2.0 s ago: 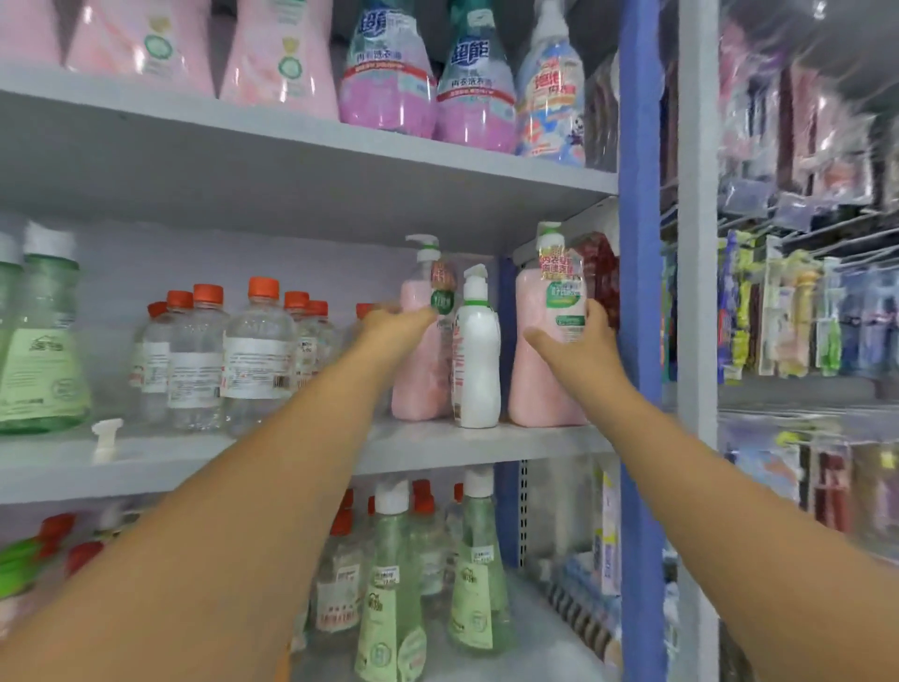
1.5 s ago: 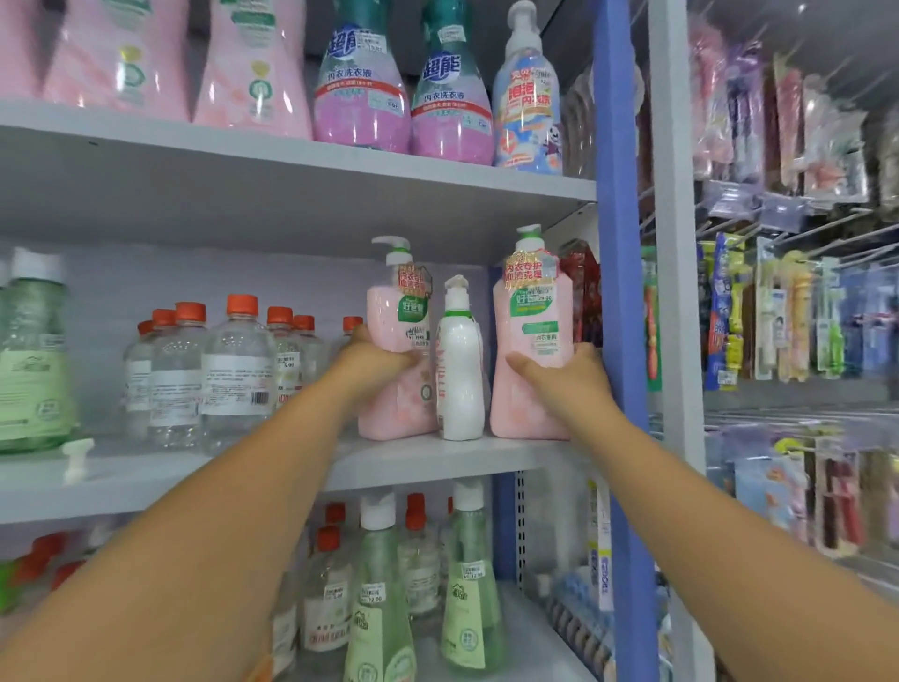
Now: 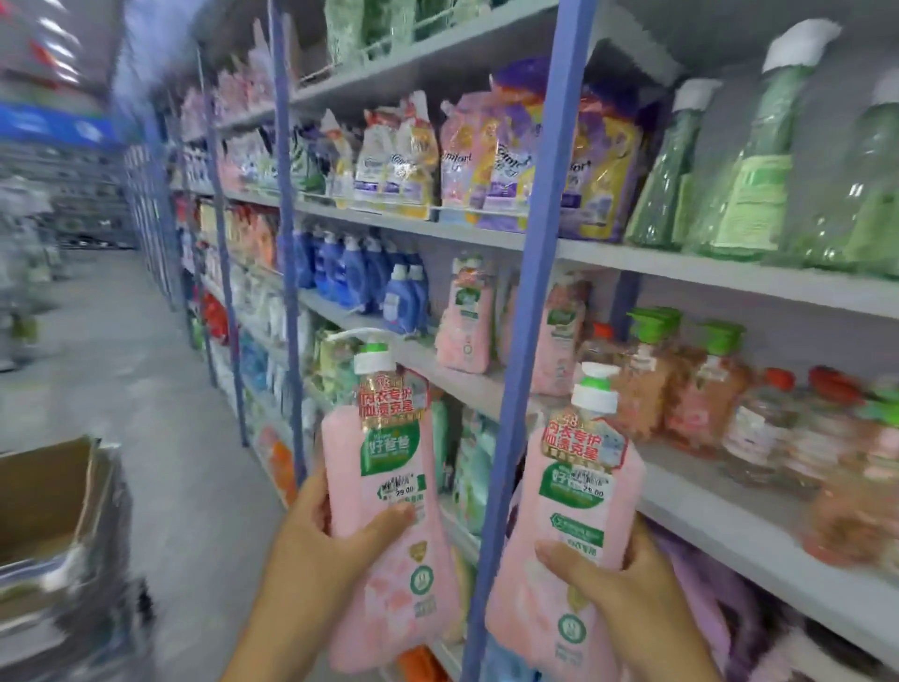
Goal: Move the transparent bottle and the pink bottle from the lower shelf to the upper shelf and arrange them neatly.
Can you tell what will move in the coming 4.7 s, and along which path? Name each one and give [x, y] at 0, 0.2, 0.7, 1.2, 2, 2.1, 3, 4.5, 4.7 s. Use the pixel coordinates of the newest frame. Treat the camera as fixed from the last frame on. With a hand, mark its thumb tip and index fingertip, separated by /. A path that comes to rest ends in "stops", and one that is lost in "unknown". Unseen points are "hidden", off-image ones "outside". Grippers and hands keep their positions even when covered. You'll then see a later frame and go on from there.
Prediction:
pink pump bottle: [391, 527] [318, 480] [339, 373] [388, 312] [411, 312] [409, 311] [431, 308] [447, 319] [442, 310]
pink pump bottle: [569, 541] [474, 472] [434, 360] [480, 330] [485, 322] stops
pink pump bottle: [466, 321] [466, 321] [466, 321] [466, 321] [466, 321] [465, 319] [483, 285] stops
green pump bottle: hidden hidden [448, 311] [448, 311] [448, 311] [448, 311] [448, 311] [435, 297] [430, 282]
left hand: [413, 520]/[383, 470] [331, 479]/[309, 440] [360, 361]/[340, 346] [396, 311]/[384, 298] [410, 317]/[407, 301] [408, 317]/[406, 299] [427, 309]/[443, 302] [440, 293]/[428, 279] [433, 317]/[443, 298]
right hand: [536, 564]/[558, 513] [451, 497]/[473, 458] [415, 379]/[437, 356] [446, 342]/[471, 326] [426, 327]/[466, 313] [433, 328]/[484, 307] [413, 307]/[451, 298] [428, 339]/[474, 315] [429, 332]/[453, 308]

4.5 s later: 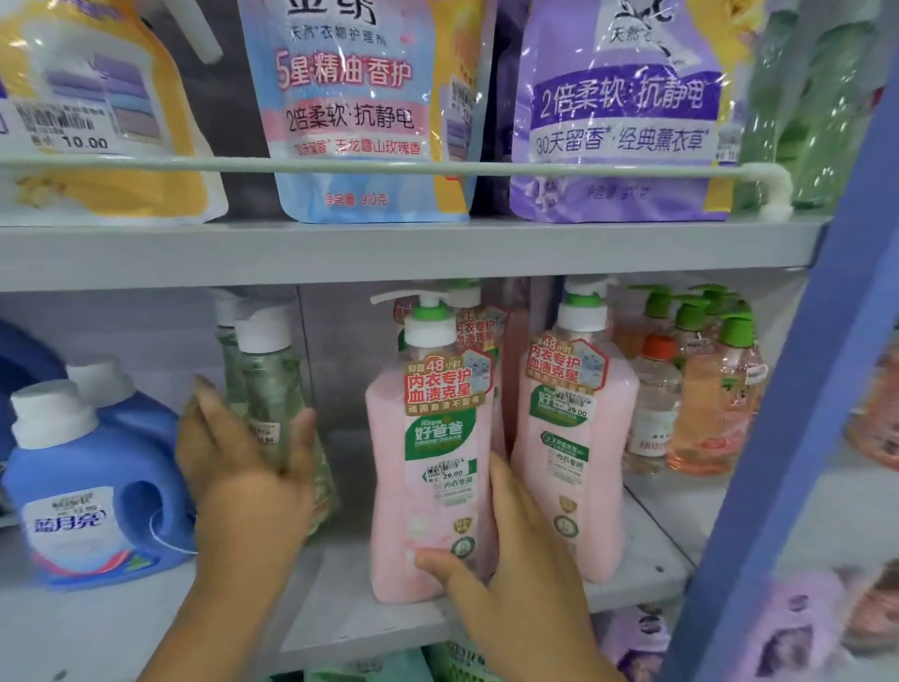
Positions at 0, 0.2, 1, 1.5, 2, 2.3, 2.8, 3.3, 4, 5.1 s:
pink pump bottle: [431, 471] [391, 456] [241, 486] stops
pink pump bottle: [573, 443] [573, 443] [415, 449] [412, 438] [394, 426] [387, 441] stops
pink pump bottle: [480, 352] [480, 352] [480, 352] [470, 388] [438, 355] stops
pink pump bottle: [573, 385] [573, 385] [573, 385] [573, 385] [573, 385] [563, 388] [524, 430] [519, 444] [523, 443] [557, 398]
pink pump bottle: hidden hidden [537, 352] [537, 352] [537, 352] [537, 352] [552, 319] [548, 325] [563, 347] [527, 343]
green pump bottle: [281, 422] [303, 412] stops
left hand: [301, 408]/[208, 383] [416, 498]/[360, 422] [441, 519]/[398, 440] [467, 444]/[399, 368] [444, 442]/[383, 365] [527, 471]/[527, 420] [545, 477]/[468, 395] [541, 515]/[469, 405] [542, 522]/[472, 411] [516, 441]/[522, 381]
right hand: [412, 555]/[495, 427] [417, 540]/[432, 438] [413, 489]/[429, 411] [467, 451]/[475, 393] [513, 397]/[509, 377] [520, 401]/[576, 365] [551, 348]/[549, 368] [497, 353]/[521, 362] [510, 375]/[558, 351] [518, 431]/[560, 389]

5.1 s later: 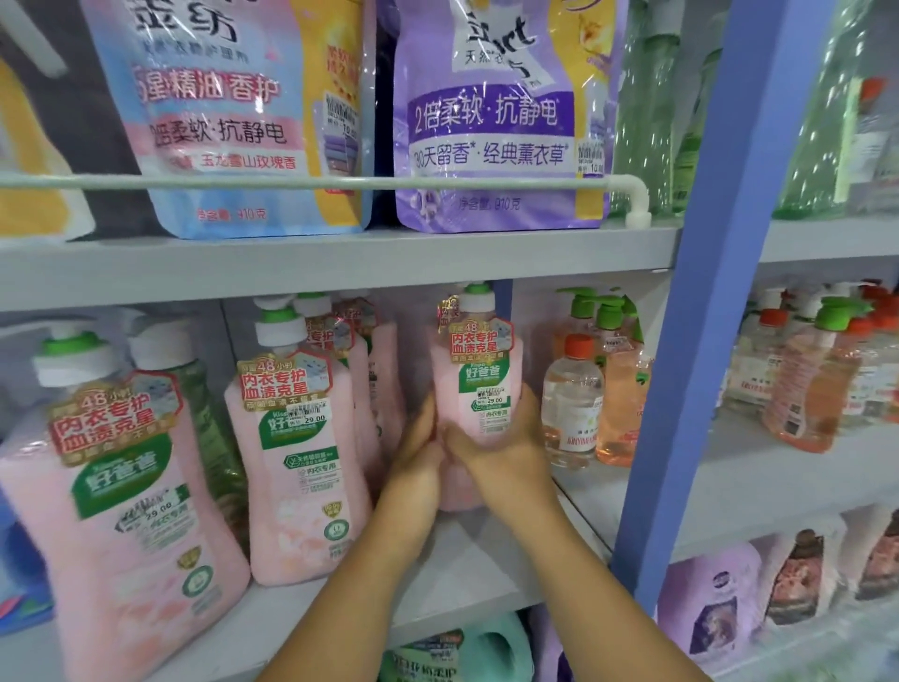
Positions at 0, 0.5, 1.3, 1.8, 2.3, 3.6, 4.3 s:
pink pump bottle: [126, 513] [126, 513] [126, 513] [126, 513] [126, 513] [126, 513] [207, 488]
pink pump bottle: [298, 457] [298, 457] [299, 445] [491, 430] [511, 414] [496, 412] [496, 412]
pink pump bottle: [478, 401] [482, 388] [459, 367] stops
left hand: [443, 445]/[448, 386] [432, 393]/[462, 395] [294, 510]/[253, 449] [474, 511]/[455, 443] [481, 487]/[465, 424] [87, 563]/[7, 538] [209, 534]/[183, 479]
right hand: [443, 435]/[483, 392] [446, 415]/[491, 384] [284, 505]/[320, 426] [493, 471]/[511, 416] [468, 481]/[530, 398] [370, 478]/[382, 437] [389, 403]/[377, 381]

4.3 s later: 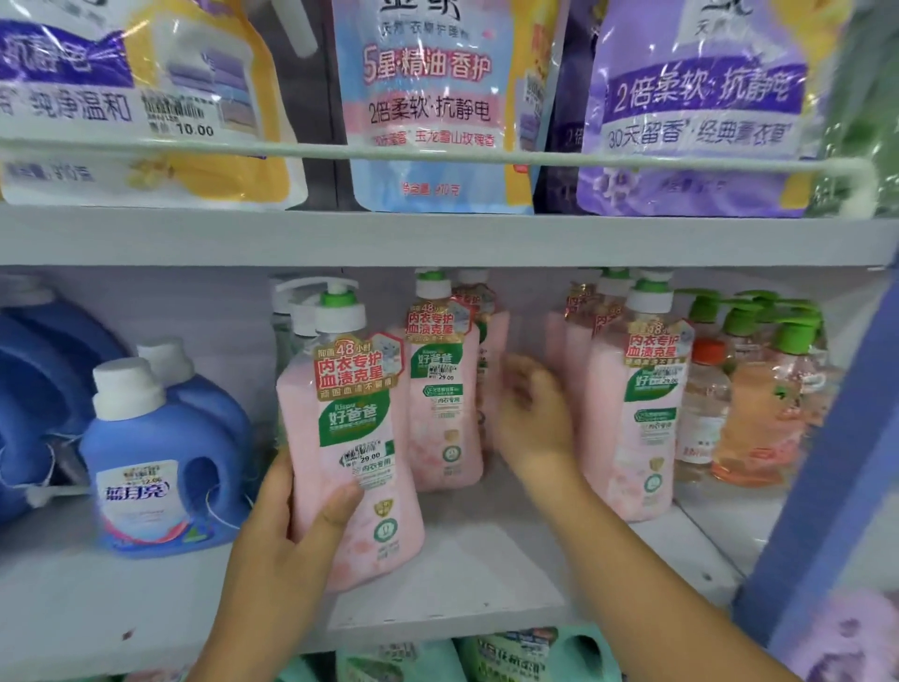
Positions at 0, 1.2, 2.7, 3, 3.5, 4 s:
pink pump bottle: [348, 450] [345, 453] [352, 450] [357, 455] [557, 473] [688, 481]
pink pump bottle: [440, 394] [440, 394] [440, 394] [440, 394] [410, 387] [387, 369]
pink pump bottle: [487, 359] [466, 351] [479, 360] stops
left hand: [350, 493]/[329, 439] [350, 493]/[334, 444] [354, 492]/[332, 436] [362, 484]/[342, 438] [431, 437]/[376, 370] [426, 402]/[362, 336]
right hand: [501, 391]/[491, 367] [443, 364]/[455, 351] [462, 367]/[495, 346] [475, 401]/[477, 378] [539, 506]/[567, 431] [657, 511]/[698, 437]

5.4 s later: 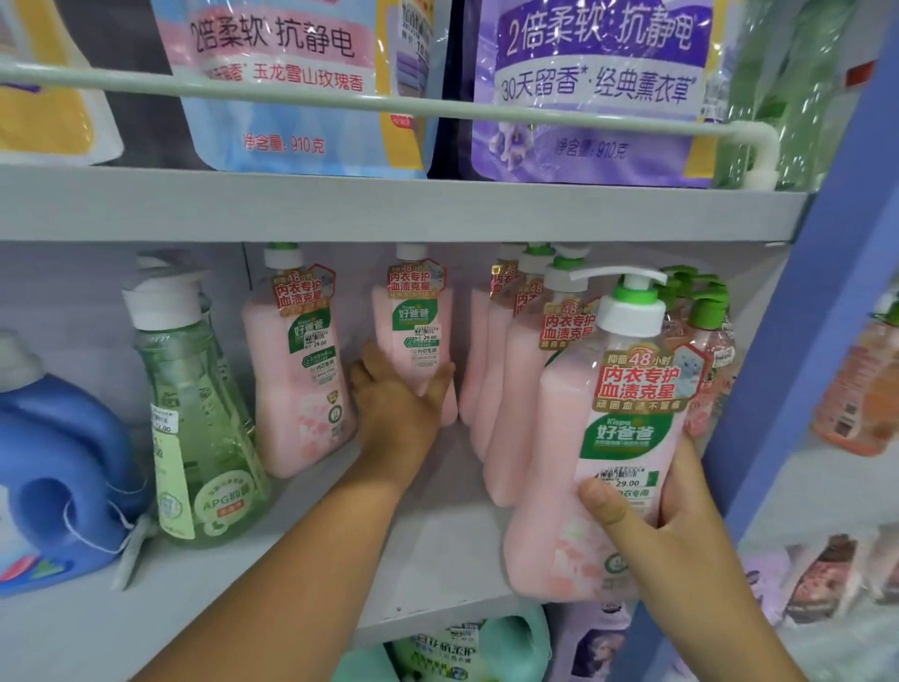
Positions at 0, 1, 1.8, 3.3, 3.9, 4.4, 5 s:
pink pump bottle: [597, 457] [421, 376] [454, 309] [454, 309] [454, 309] hidden hidden
pink pump bottle: [534, 387] [551, 400] [553, 393] [547, 393] [548, 391] [544, 398] [544, 398]
pink pump bottle: [299, 368] [299, 368] [305, 360] [420, 404] [424, 398] [438, 395] [438, 395]
green pump bottle: [197, 422] [197, 422] [197, 422] [197, 422] [197, 422] [200, 415] [98, 503]
left hand: [449, 374]/[377, 353] [436, 411]/[405, 383] [330, 330]/[234, 314] [452, 463]/[414, 411] [451, 455]/[409, 411] [253, 422]/[188, 413] [129, 581]/[77, 494]
right hand: [587, 500]/[610, 413] [504, 464]/[570, 384] [503, 466]/[562, 385] [502, 459]/[557, 391] [500, 462]/[569, 388] [321, 430]/[325, 377] [155, 398]/[195, 375]

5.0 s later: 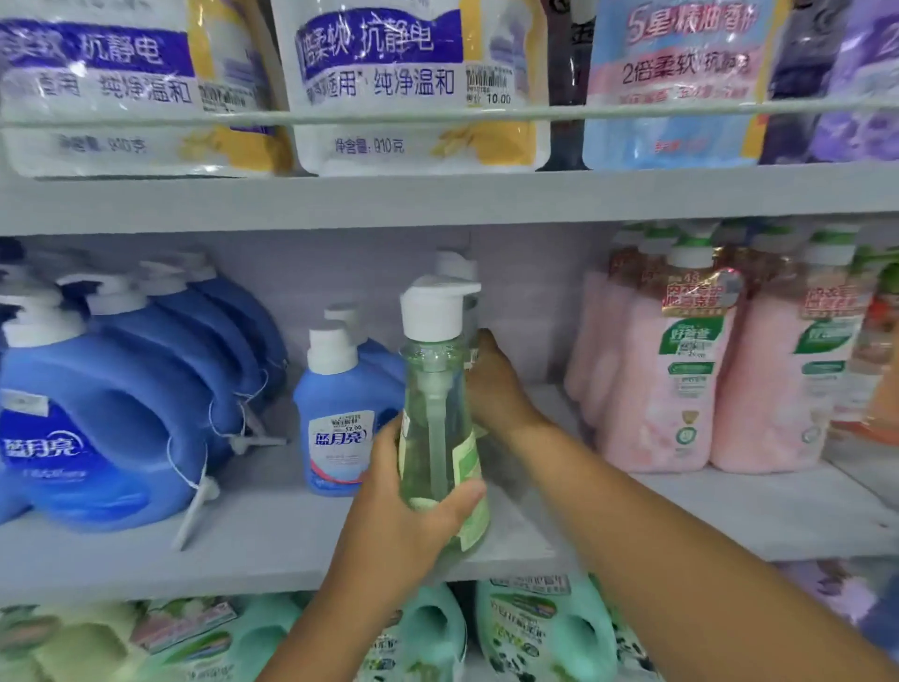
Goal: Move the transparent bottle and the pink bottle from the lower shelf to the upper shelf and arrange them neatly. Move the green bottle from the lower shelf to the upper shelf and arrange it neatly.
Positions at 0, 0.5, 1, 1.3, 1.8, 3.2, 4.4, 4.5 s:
green pump bottle: [440, 429] [496, 459] outside outside outside outside outside outside
green pump bottle: [466, 345] [630, 469] outside hidden outside outside outside outside
left hand: [477, 487]/[432, 420] [582, 547]/[524, 455] outside unknown
right hand: [433, 360]/[452, 344] [596, 494]/[624, 437] outside unknown

